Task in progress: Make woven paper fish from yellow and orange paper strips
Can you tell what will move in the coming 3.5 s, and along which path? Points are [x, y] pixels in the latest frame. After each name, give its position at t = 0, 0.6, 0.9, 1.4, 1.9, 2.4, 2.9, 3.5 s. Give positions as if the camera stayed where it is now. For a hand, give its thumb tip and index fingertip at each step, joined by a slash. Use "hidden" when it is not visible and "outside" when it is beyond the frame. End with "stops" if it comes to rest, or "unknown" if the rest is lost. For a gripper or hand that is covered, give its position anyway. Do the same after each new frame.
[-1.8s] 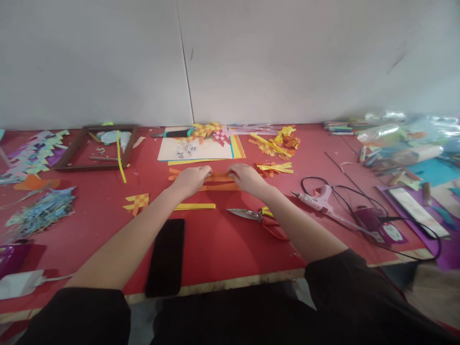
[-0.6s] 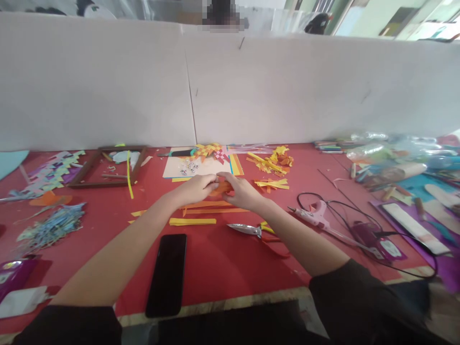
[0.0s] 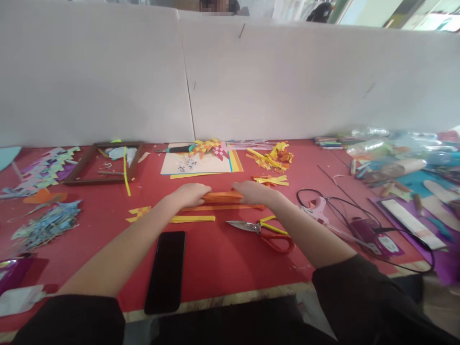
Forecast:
bunch of long orange paper strips: [222, 198] [224, 203] [219, 205] [221, 203] [222, 199] [221, 195] [226, 185] [236, 168]
left hand: [203, 201]/[205, 199] [197, 205]/[200, 199] [205, 210]/[208, 197] [216, 207]/[216, 201] [216, 204]/[218, 200] [204, 217]/[204, 213] [199, 221]/[200, 214] [199, 216]/[198, 217]
right hand: [242, 199]/[234, 192] [251, 204]/[245, 195] [235, 210]/[230, 198] [232, 208]/[228, 203] [232, 205]/[227, 202] [231, 198]/[231, 200] [234, 191]/[239, 191] [240, 175]/[244, 179]

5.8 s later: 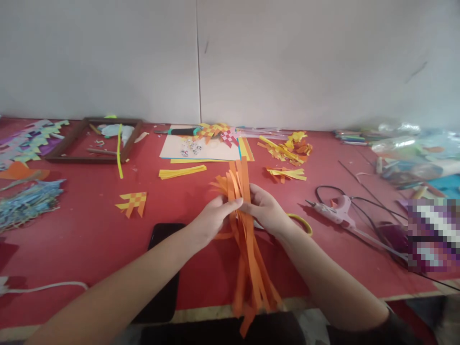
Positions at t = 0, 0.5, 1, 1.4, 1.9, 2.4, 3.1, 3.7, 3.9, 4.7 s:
bunch of long orange paper strips: [244, 235] [241, 242] [237, 252] [237, 252] [238, 253] [239, 251] [238, 253] [240, 253] [241, 254] [238, 255]
left hand: [244, 201]/[248, 199] [240, 199]/[243, 197] [241, 212]/[248, 211] [238, 208]/[241, 205] [242, 213]/[246, 213] [239, 207]/[243, 206] [240, 207]/[241, 210] [234, 203]/[233, 209] [237, 206]/[235, 206] [240, 209]/[238, 214]
right hand: [235, 203]/[234, 190] [228, 218]/[231, 217] [240, 196]/[246, 200] [243, 197]/[248, 199] [240, 203]/[245, 198] [241, 202]/[247, 200] [241, 202]/[246, 200] [235, 214]/[242, 210] [236, 214]/[247, 208] [243, 205]/[237, 203]

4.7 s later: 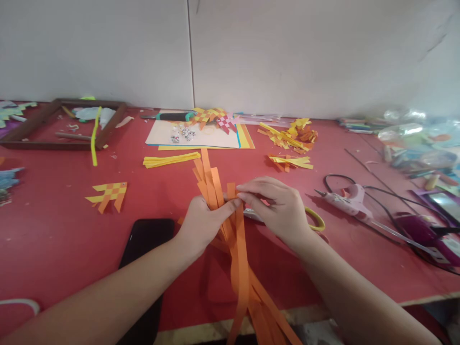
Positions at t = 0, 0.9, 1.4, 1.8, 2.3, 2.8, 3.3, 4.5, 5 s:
bunch of long orange paper strips: [239, 257] [236, 257] [242, 256] [247, 257] [244, 261] [248, 261] [246, 259] [233, 263] [238, 262]
left hand: [241, 199]/[238, 206] [238, 192]/[238, 196] [243, 208]/[243, 218] [242, 201]/[244, 212] [228, 187]/[232, 191] [241, 201]/[248, 204] [252, 209]/[256, 224] [226, 192]/[238, 193] [235, 197]/[236, 204]
right hand: [244, 193]/[237, 192] [250, 195]/[250, 194] [241, 194]/[242, 195] [246, 189]/[246, 186] [252, 192]/[253, 190] [256, 180]/[257, 180] [267, 171]/[270, 172] [271, 183]/[268, 185] [242, 193]/[245, 192]

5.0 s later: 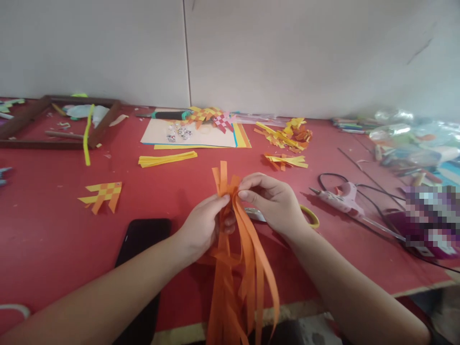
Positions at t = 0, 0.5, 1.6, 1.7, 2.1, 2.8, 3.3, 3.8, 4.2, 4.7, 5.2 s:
left hand: [231, 196]/[233, 203] [233, 197]/[233, 205] [230, 196]/[236, 201] [230, 195]/[237, 198] [238, 198]/[250, 199] [228, 193]/[237, 196] [233, 193]/[241, 199] [245, 203]/[249, 212] [242, 207]/[248, 213] [223, 192]/[236, 192] [230, 195]/[241, 199]
right hand: [239, 192]/[241, 191] [237, 193]/[238, 192] [244, 185]/[247, 183] [242, 188]/[245, 187] [237, 189]/[241, 191] [245, 184]/[249, 183] [239, 196]/[245, 191] [239, 193]/[237, 191] [237, 192]/[237, 192] [241, 189]/[243, 183] [236, 192]/[237, 192]

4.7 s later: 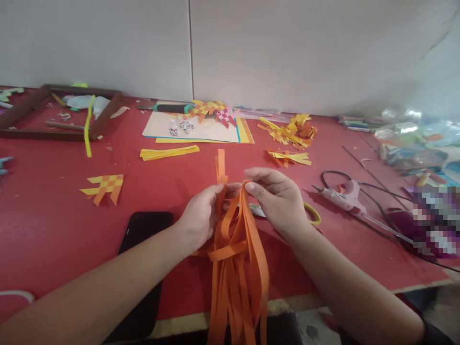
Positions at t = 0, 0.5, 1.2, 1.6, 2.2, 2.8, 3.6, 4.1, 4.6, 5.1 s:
left hand: [226, 186]/[239, 187] [233, 190]/[243, 194] [231, 196]/[239, 194] [227, 193]/[236, 193] [232, 188]/[242, 181] [236, 191]/[245, 190] [239, 199]/[248, 201] [241, 212]/[256, 207] [246, 216]/[263, 217] [230, 187]/[244, 196]
right hand: [244, 184]/[246, 178] [239, 187]/[240, 187] [245, 180]/[247, 180] [248, 178]/[250, 179] [237, 190]/[238, 189] [240, 188]/[237, 187] [245, 180]/[246, 182] [254, 177]/[258, 172] stops

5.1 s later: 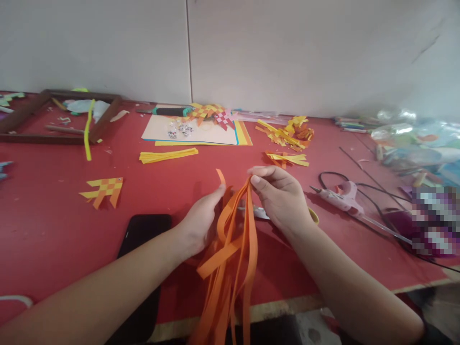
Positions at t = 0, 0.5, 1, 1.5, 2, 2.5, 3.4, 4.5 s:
bunch of long orange paper strips: [229, 259] [225, 260] [224, 262] [222, 267] stops
left hand: [228, 189]/[242, 198] [237, 198]/[251, 204] [239, 201]/[248, 206] [231, 189]/[237, 195] [240, 190]/[234, 194] [240, 190]/[232, 195] [239, 190]/[231, 194] [239, 192]/[233, 190]
right hand: [251, 177]/[254, 176] [255, 174]/[259, 175] [248, 179]/[251, 178] [243, 187]/[247, 187] [241, 187]/[242, 175] [242, 187]/[242, 177] [242, 189]/[241, 186] [241, 191]/[241, 183]

